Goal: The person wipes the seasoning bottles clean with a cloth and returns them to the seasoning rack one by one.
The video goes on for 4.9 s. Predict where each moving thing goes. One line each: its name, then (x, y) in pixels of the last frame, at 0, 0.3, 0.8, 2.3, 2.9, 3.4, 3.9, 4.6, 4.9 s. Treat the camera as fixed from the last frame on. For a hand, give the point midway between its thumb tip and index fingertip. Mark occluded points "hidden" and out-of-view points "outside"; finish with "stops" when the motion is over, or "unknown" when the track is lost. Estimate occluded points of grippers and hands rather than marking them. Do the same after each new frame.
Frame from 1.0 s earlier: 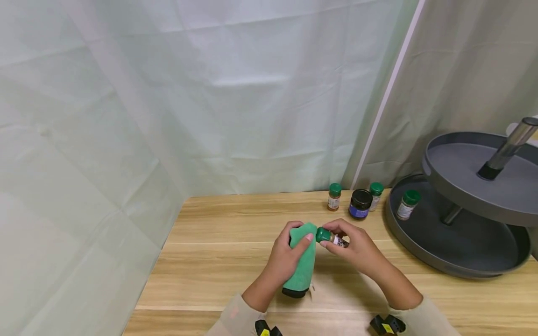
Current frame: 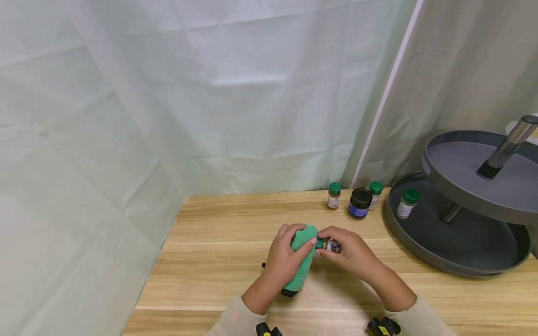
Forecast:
folded green cloth: (301, 260) (299, 260) (296, 260) (299, 260) (297, 262) (292, 261) (293, 258) (306, 260) (312, 267)
left hand: (304, 233) (302, 232) (299, 230) (302, 232) (301, 234) (298, 232) (294, 229) (298, 227) (309, 236)
right hand: (308, 247) (306, 248) (306, 246) (307, 237) (304, 250) (305, 247) (310, 232) (313, 224) (324, 220)

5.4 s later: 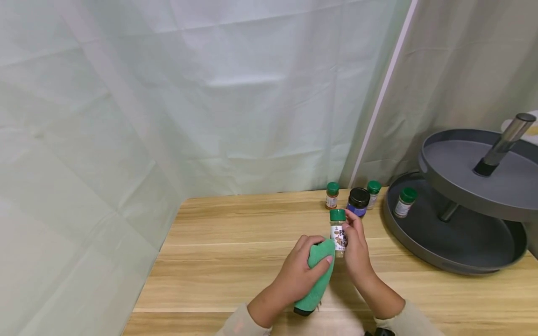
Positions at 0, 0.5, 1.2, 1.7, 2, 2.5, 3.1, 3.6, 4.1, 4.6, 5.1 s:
folded green cloth: (317, 277) (309, 265) (306, 264) (314, 274) (313, 273) (301, 260) (309, 268) (313, 271) (306, 264) (304, 263) (312, 271)
green-capped seasoning bottle: (339, 233) (325, 240) (325, 243) (337, 234) (333, 235) (320, 246) (330, 241) (334, 236) (323, 244) (324, 247) (334, 240)
left hand: (320, 248) (302, 232) (302, 231) (317, 244) (312, 240) (296, 228) (308, 236) (310, 239) (300, 231) (300, 231) (312, 239)
right hand: (336, 217) (318, 224) (314, 227) (334, 219) (328, 219) (308, 228) (317, 224) (330, 219) (313, 228) (310, 230) (331, 222)

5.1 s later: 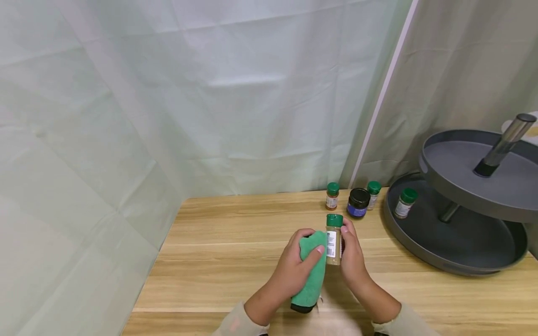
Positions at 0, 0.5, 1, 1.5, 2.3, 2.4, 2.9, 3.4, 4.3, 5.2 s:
folded green cloth: (312, 272) (308, 266) (304, 263) (312, 271) (305, 265) (303, 262) (309, 267) (313, 272) (306, 264) (318, 278)
green-capped seasoning bottle: (334, 240) (327, 241) (323, 247) (335, 239) (324, 244) (323, 246) (329, 244) (334, 240) (325, 247) (345, 231)
left hand: (312, 240) (304, 233) (299, 230) (312, 240) (300, 231) (298, 229) (306, 235) (311, 239) (302, 232) (316, 244)
right hand: (331, 222) (320, 225) (311, 232) (326, 224) (315, 229) (312, 231) (318, 227) (329, 224) (312, 233) (340, 216)

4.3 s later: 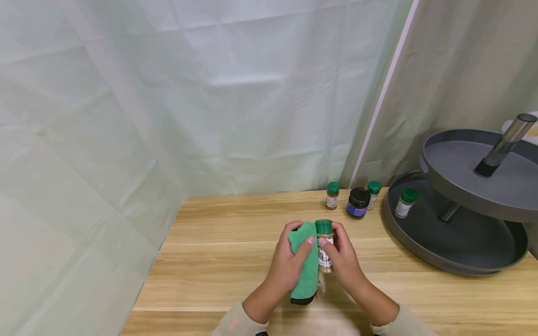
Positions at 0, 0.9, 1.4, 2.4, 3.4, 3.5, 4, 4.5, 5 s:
folded green cloth: (306, 263) (318, 278) (315, 270) (306, 264) (302, 260) (302, 260) (308, 268) (304, 261) (302, 260)
green-capped seasoning bottle: (325, 246) (345, 231) (338, 227) (336, 222) (332, 226) (333, 225) (339, 221) (330, 228) (335, 224)
left hand: (302, 232) (316, 243) (305, 235) (299, 230) (294, 227) (294, 227) (303, 234) (295, 228) (293, 226)
right hand: (312, 233) (340, 216) (332, 216) (326, 217) (322, 221) (323, 220) (329, 216) (321, 222) (325, 219)

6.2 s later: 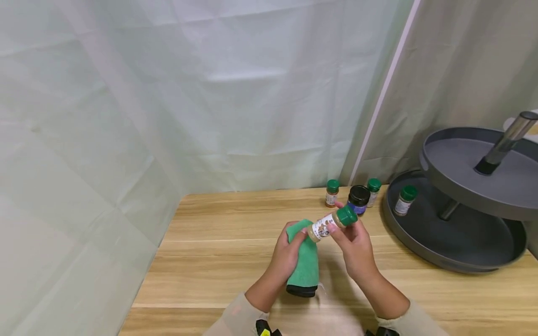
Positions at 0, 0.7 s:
green-capped seasoning bottle: (332, 224) (354, 210)
left hand: (298, 228) (287, 225)
right hand: (323, 215) (347, 207)

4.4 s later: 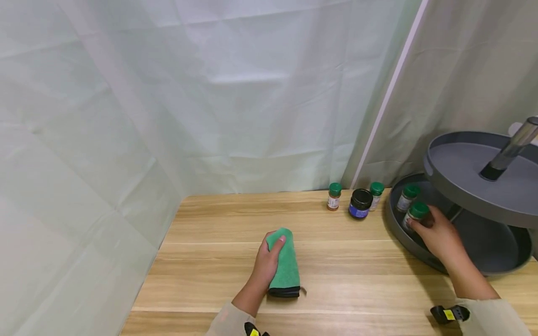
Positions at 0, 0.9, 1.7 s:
green-capped seasoning bottle: (414, 217) (411, 202) (411, 202)
right hand: (407, 214) (413, 205) (377, 198)

